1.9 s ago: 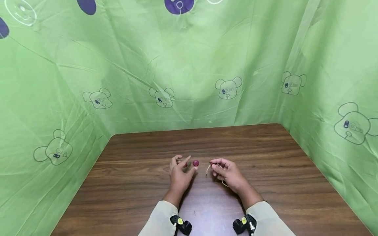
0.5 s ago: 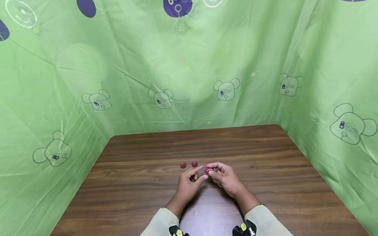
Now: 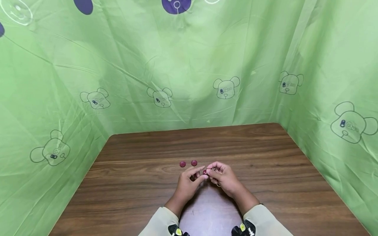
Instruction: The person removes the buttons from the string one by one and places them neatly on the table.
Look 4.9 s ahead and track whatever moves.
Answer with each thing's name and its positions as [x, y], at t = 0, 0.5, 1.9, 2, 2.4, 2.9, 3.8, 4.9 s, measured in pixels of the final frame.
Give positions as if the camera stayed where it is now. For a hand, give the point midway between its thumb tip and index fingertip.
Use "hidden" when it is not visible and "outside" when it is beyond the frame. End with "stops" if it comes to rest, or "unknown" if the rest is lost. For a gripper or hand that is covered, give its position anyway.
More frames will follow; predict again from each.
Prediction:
yellow string: [214, 173] [213, 174] [216, 170] [216, 170] [218, 168] [220, 165] [228, 161] [227, 164]
maroon button: [206, 172] [204, 173] [204, 171] [203, 171] [203, 171] [203, 170] [203, 169] [203, 165]
left hand: [205, 174] [206, 176] [205, 174] [205, 174] [204, 173] [204, 173] [204, 172] [204, 166]
right hand: [206, 173] [206, 173] [207, 173] [208, 173] [211, 170] [215, 167] [220, 163] [226, 159]

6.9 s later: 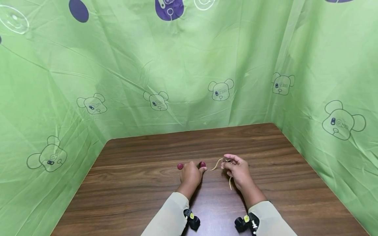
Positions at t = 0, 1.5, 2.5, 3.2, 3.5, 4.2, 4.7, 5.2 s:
yellow string: [225, 163] [221, 166] [218, 170] [219, 170] [218, 169] [217, 168] [216, 167] [214, 168]
grey translucent button: hidden hidden [208, 171] [207, 172] [207, 171] [203, 171] [200, 172] [196, 172]
left hand: [204, 167] [204, 169] [208, 173] [207, 174] [207, 174] [205, 174] [202, 174] [198, 175]
right hand: [223, 161] [215, 167] [210, 171] [210, 172] [211, 171] stops

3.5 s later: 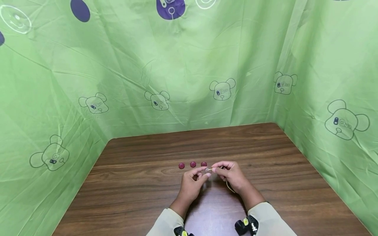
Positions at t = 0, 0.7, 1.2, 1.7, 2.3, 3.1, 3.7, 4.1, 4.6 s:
grey translucent button: [208, 171] [205, 171] [201, 172] [197, 171] [192, 172] [181, 170] stops
left hand: [208, 174] [206, 173] [203, 174] [199, 174] [192, 174] [181, 172] [180, 172] stops

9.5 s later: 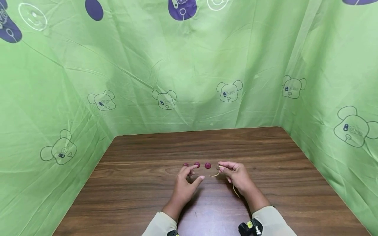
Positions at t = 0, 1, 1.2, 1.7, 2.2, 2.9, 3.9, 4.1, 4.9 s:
grey translucent button: [220, 167] [215, 169] [215, 169] [214, 170] [212, 171] [207, 171] [204, 171] [204, 171] [198, 170]
left hand: [200, 173] [214, 171] [214, 172] [215, 173] [213, 173] [209, 174] [205, 174] [204, 174] [198, 174]

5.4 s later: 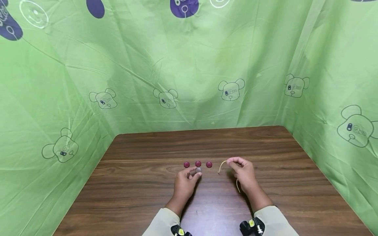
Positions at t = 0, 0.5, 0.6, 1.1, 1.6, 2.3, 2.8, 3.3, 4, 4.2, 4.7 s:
yellow string: [231, 163] [234, 160] [234, 160] [233, 162] [229, 167] [229, 165] [228, 164] [228, 164] [227, 167] [227, 168] [223, 170]
right hand: [227, 163] [231, 160] [231, 160] [234, 163] [229, 160] [229, 160] [228, 159] [228, 160] [226, 163] [224, 165] [219, 169]

